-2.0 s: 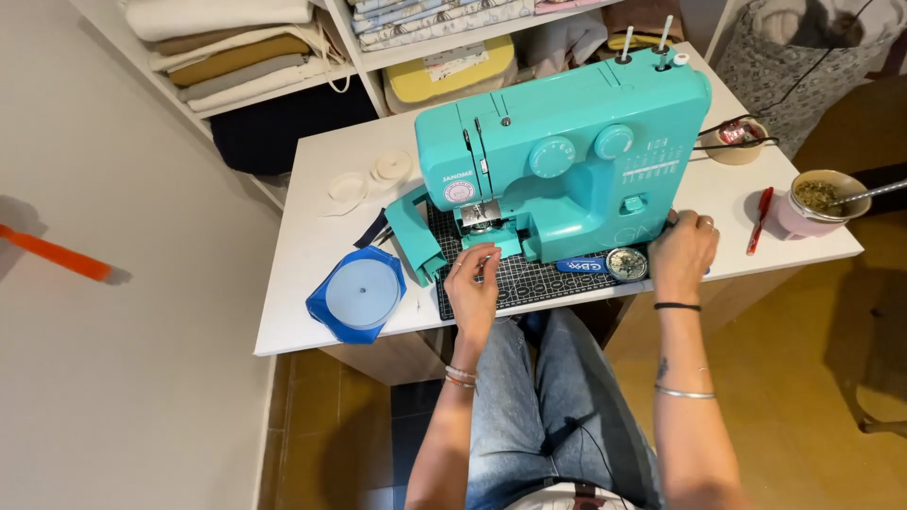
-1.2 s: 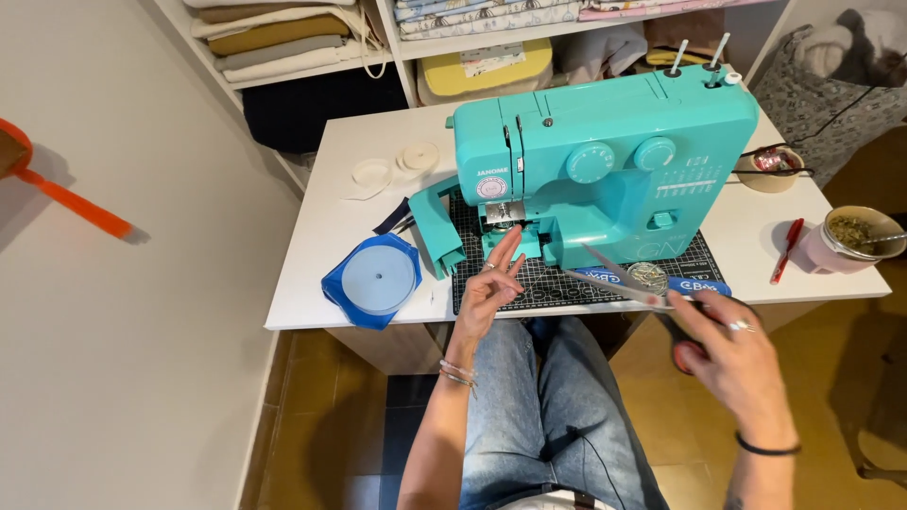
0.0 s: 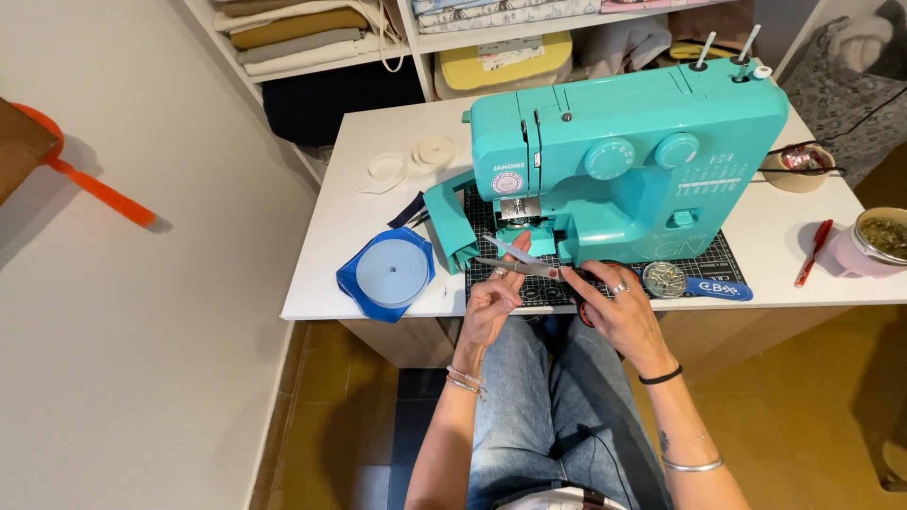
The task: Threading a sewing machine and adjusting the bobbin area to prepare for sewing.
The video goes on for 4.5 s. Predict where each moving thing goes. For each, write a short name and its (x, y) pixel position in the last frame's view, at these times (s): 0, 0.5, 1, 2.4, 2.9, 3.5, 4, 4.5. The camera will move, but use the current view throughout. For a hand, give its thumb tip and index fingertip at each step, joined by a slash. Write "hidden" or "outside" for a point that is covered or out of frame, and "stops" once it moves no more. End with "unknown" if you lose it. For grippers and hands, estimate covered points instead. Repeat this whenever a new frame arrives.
scissors with red and black handles: (558, 273) (572, 279) (592, 286) (539, 271) stops
left hand: (517, 302)/(520, 305) (512, 309)/(514, 311) (505, 315)/(506, 317) (479, 209)/(478, 208) (519, 211)/(512, 213) (486, 240)/(485, 242) (503, 209)/(500, 212) (508, 210)/(504, 208)
right hand: (586, 295)/(564, 272) (589, 308)/(574, 277) (611, 309)/(601, 280) (521, 219)/(520, 218) (521, 217)/(521, 214) stops

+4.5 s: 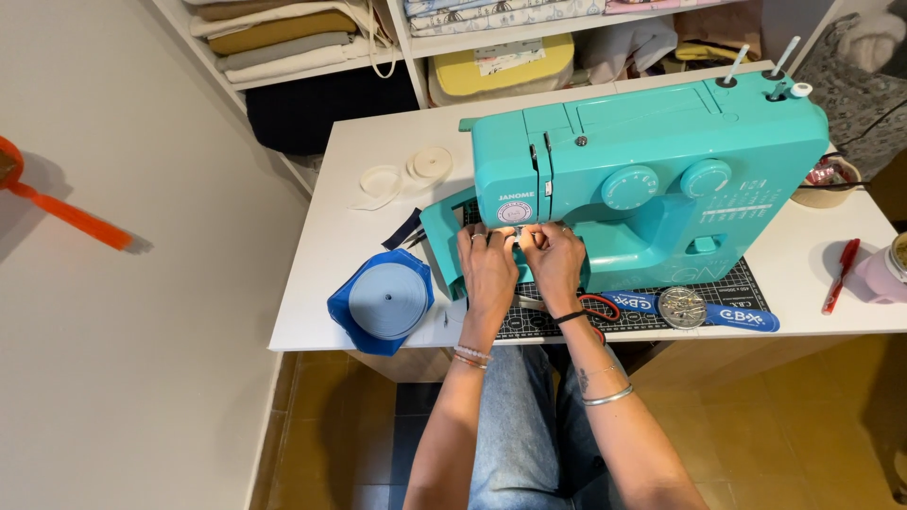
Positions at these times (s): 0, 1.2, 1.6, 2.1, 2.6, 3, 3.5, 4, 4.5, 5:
left hand: (512, 237)/(507, 234) (514, 234)/(508, 238) (523, 233)/(517, 239) (512, 233)/(507, 231) (511, 235)/(509, 229) (510, 236)/(509, 229) (509, 236)/(510, 229) (508, 234)/(503, 232) (511, 234)/(500, 214) (516, 230)/(499, 216)

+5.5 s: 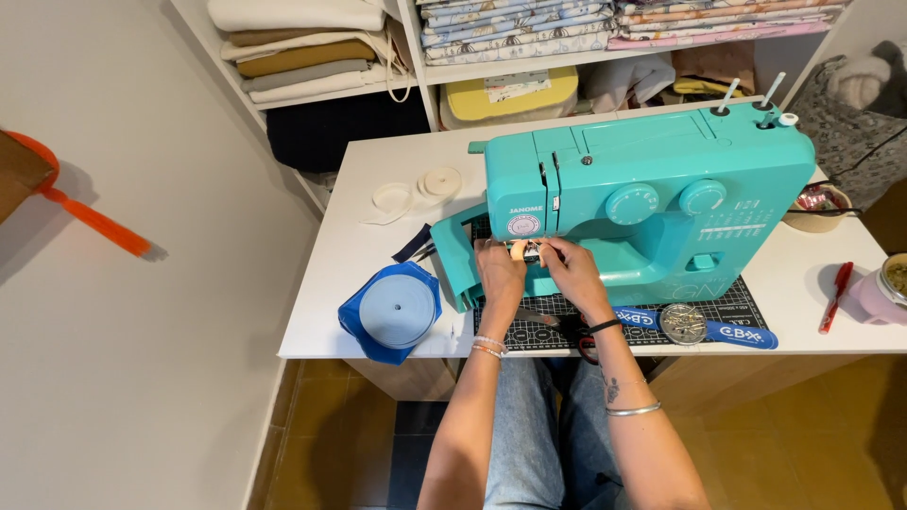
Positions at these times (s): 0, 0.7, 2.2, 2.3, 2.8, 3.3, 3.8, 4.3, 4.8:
left hand: (526, 246)/(508, 237) (526, 244)/(515, 251) (522, 248)/(511, 259) (524, 247)/(514, 259) (519, 248)/(508, 255) (520, 251)/(510, 256) (535, 281)/(537, 281) (510, 284)/(513, 282) (529, 281)/(533, 281)
right hand: (545, 254)/(538, 265) (543, 256)/(534, 265) (545, 257)/(533, 265) (543, 259)/(531, 263) (542, 258)/(529, 257) (543, 262)/(536, 248) (547, 285)/(545, 264) stops

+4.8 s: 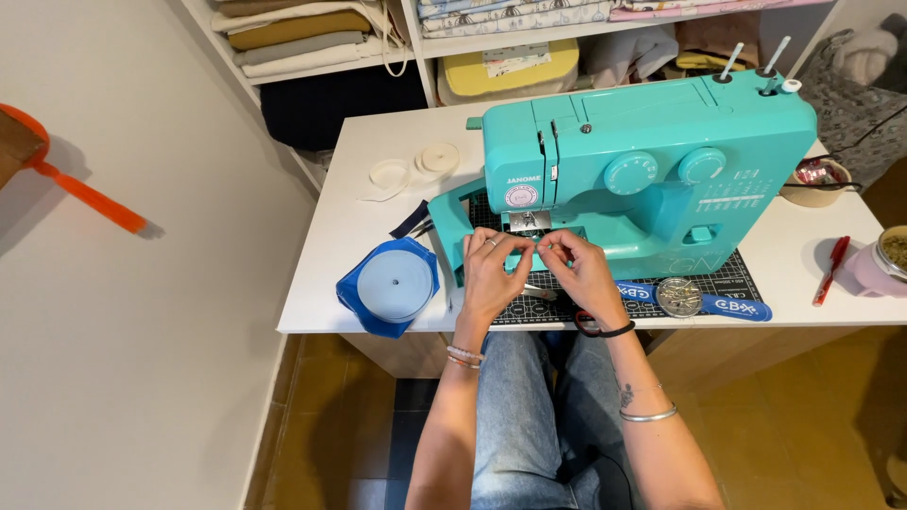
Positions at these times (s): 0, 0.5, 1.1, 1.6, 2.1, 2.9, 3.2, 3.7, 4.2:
left hand: (530, 248)/(534, 248) (511, 231)/(516, 230) (519, 223)/(520, 220) (519, 223)/(518, 221) (518, 224)/(520, 220) (518, 222)/(521, 220) (525, 220)/(518, 223) (520, 217)/(504, 209) (517, 221)/(502, 205)
right hand: (544, 253)/(540, 250) (539, 231)/(539, 229) (541, 225)/(540, 231) (539, 228)/(541, 234) (538, 226)/(539, 232) stops

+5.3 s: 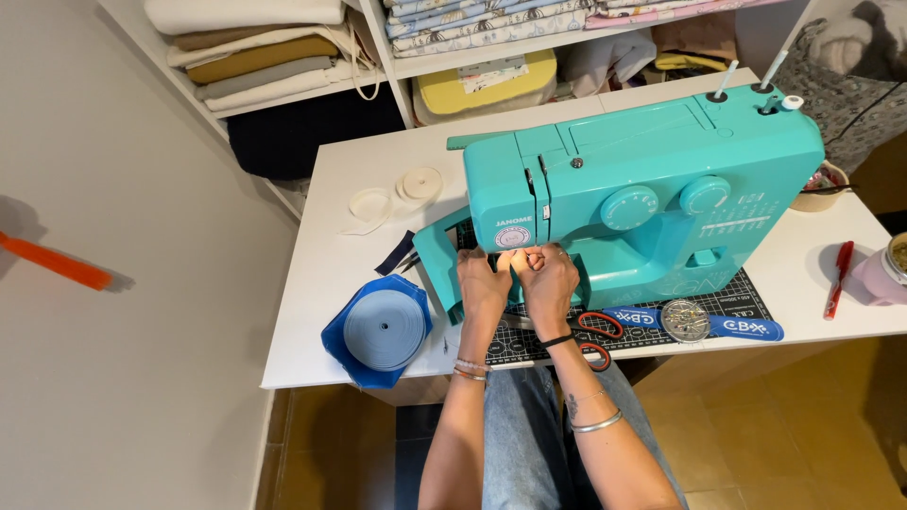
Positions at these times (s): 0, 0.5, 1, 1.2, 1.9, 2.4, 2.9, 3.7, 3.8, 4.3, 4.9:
scissors with red and black handles: (546, 324) (546, 324) (546, 324) (546, 324) (571, 341) (631, 343) (563, 324) (551, 337) stops
left hand: (506, 256)/(484, 239) (519, 253)/(508, 244) (520, 282)/(525, 275) (512, 286)/(533, 284) (530, 326)/(543, 340) (504, 329)/(518, 342) (518, 328)/(537, 339) (511, 313)/(529, 324) (510, 310)/(527, 318) (511, 316)/(515, 311) (507, 265)/(507, 256)
right hand: (521, 254)/(528, 255) (526, 263)/(525, 264) (518, 347)/(516, 348) (560, 334)/(558, 311) (608, 375)/(581, 338) (660, 385)/(647, 337) (592, 351)/(574, 323) (573, 324)/(551, 314) (546, 316)/(517, 286) (539, 276)/(536, 275) (531, 262)/(530, 264)

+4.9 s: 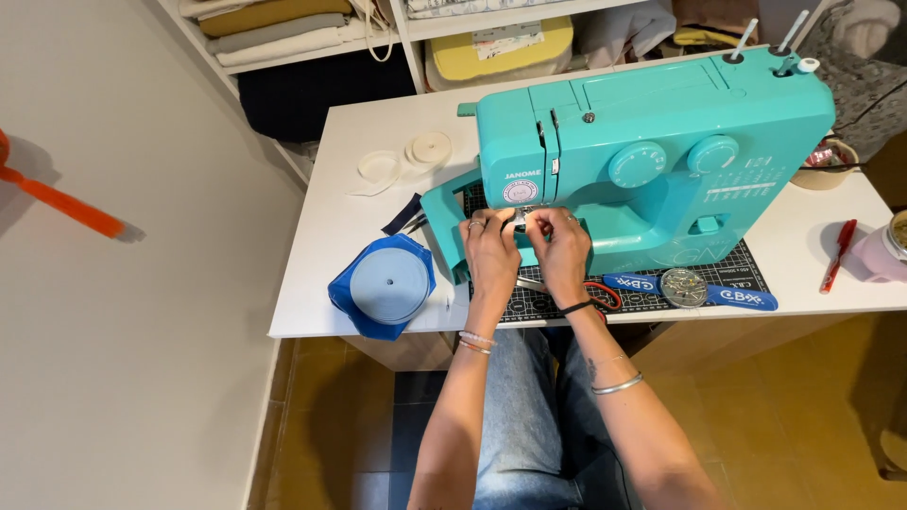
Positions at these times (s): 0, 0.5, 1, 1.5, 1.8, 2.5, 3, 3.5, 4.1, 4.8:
left hand: (511, 221)/(511, 212) (513, 222)/(513, 213) (508, 224)/(513, 215) (509, 224)/(514, 216) (509, 223)/(514, 214) (509, 223)/(514, 215) (511, 221)/(512, 217) (506, 230)/(507, 215) (510, 227)/(506, 216) (527, 223)/(522, 227)

